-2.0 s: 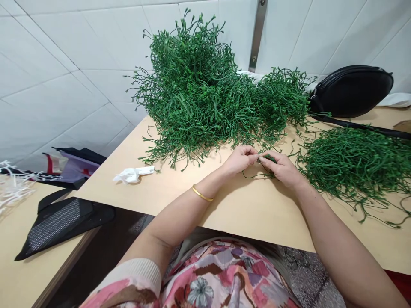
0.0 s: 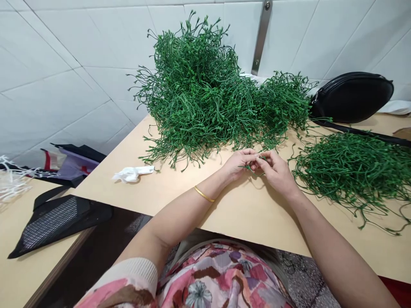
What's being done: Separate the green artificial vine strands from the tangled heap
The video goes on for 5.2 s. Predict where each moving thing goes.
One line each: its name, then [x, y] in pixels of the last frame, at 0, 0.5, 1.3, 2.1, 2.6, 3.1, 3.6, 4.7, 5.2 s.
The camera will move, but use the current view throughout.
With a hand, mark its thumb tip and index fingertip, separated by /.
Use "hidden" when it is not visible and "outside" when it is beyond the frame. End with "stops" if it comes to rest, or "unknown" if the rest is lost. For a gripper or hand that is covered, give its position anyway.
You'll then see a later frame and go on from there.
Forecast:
green artificial vine strand: [260, 157] [260, 165] [287, 162] [277, 161] [297, 163] [297, 164] hidden hidden hidden
small tangle of green vine strands: [249, 169] [249, 175] [250, 188] [258, 186] [251, 172] [252, 175] [252, 176] [248, 187] [250, 188]
left hand: [263, 158]/[258, 159] [260, 164]/[258, 166] [274, 173]/[270, 175] [270, 156]/[261, 167] [258, 150]/[259, 152] [259, 153]/[262, 153] [260, 158]/[260, 156] [258, 154]/[249, 156] [256, 153]/[254, 151]
right hand: [258, 159]/[258, 158] [263, 163]/[262, 169] [284, 168]/[278, 176] [277, 156]/[279, 170] [309, 142]/[302, 149] [304, 149]/[303, 151] [267, 149]/[265, 151] [259, 160]/[257, 156] [259, 161]/[256, 162]

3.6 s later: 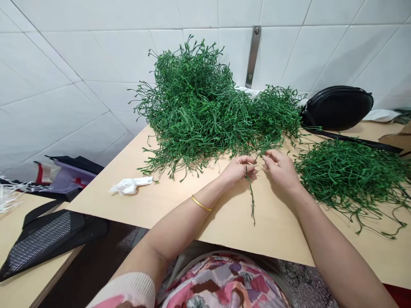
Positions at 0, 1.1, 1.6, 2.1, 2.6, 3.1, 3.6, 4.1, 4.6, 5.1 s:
small tangle of green vine strands: [250, 184] [247, 195] [248, 196] [248, 194] [249, 198] [250, 198] [249, 197] [251, 200] stops
left hand: [257, 166]/[257, 164] [255, 162]/[247, 164] [253, 161]/[251, 160] [252, 161]/[248, 161] [256, 164]/[250, 165] [259, 166]/[253, 166] [259, 169]/[254, 167] [260, 163]/[250, 166] [254, 156]/[252, 162] [257, 160]/[255, 162]
right hand: [263, 157]/[261, 159] [257, 168]/[254, 165] [256, 168]/[254, 170] [255, 170]/[254, 163] [257, 168]/[254, 169] [258, 165]/[261, 172] [258, 163]/[258, 171] [257, 164]/[261, 175] [262, 157]/[261, 162] [252, 167]/[252, 165]

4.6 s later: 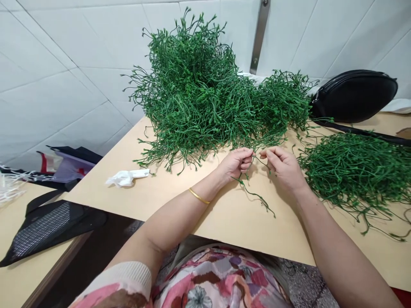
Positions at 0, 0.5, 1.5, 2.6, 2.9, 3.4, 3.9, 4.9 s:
small tangle of green vine strands: [252, 192] [253, 195] [254, 204] [260, 190] [259, 189] [259, 190] [254, 197] [252, 198]
left hand: [256, 150]/[254, 156] [259, 154]/[257, 156] [254, 153]/[249, 155] [260, 159]/[254, 161] [258, 158]/[254, 160] [259, 158]/[255, 160] [264, 163]/[259, 167] [260, 161]/[256, 160]
right hand: [265, 151]/[264, 156] [254, 161]/[254, 160] [245, 183]/[249, 190] [267, 158]/[262, 153] [264, 162]/[255, 156] [261, 158]/[254, 159] [261, 159]/[264, 167] [256, 158]/[260, 168]

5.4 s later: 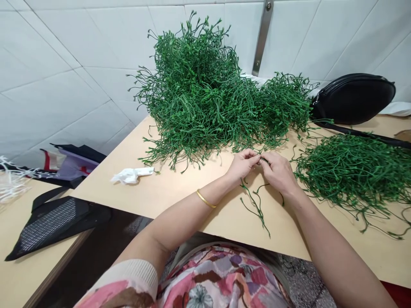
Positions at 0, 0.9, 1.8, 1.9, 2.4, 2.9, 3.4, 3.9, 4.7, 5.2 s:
small tangle of green vine strands: [256, 198] [256, 203] [265, 189] [264, 189] [264, 189] [264, 180] [264, 180] [266, 180] [265, 187] [264, 191]
left hand: [262, 155]/[257, 159] [264, 153]/[259, 157] [263, 160]/[261, 164] [260, 159]/[259, 163] [262, 163]/[262, 165] [257, 161]/[256, 165] [264, 165]/[257, 167] [262, 165]/[257, 170] [259, 164]/[258, 167] [266, 158]/[264, 165]
right hand: [261, 159]/[258, 164] [271, 161]/[278, 174] [264, 158]/[256, 159] [261, 161]/[254, 162] [264, 158]/[265, 165] [259, 158]/[253, 165] [257, 161]/[261, 168] [261, 156]/[266, 167] [258, 161]/[261, 167] [270, 143]/[272, 155]

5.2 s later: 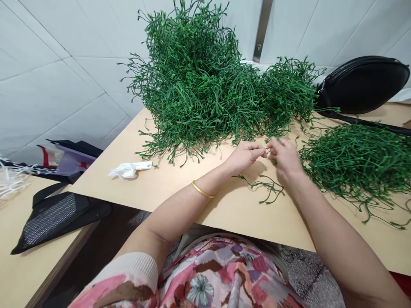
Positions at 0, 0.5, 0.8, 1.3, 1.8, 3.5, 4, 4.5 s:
small tangle of green vine strands: [265, 184] [263, 180] [262, 175] [254, 177] [280, 178] [248, 154] [286, 180] [286, 180]
left hand: [267, 149]/[265, 157] [252, 135]/[252, 142] [232, 121]/[237, 126] [229, 118]/[235, 124] [269, 161]/[262, 157] [248, 133]/[249, 139] [243, 124]/[244, 134] [250, 144]/[245, 148]
right hand: [272, 134]/[274, 147] [262, 174]/[271, 173] [286, 168]/[288, 170] [277, 176]/[273, 162] [270, 161]/[266, 162] [259, 160]/[259, 160] [310, 188]/[302, 184] [355, 260]/[344, 244]

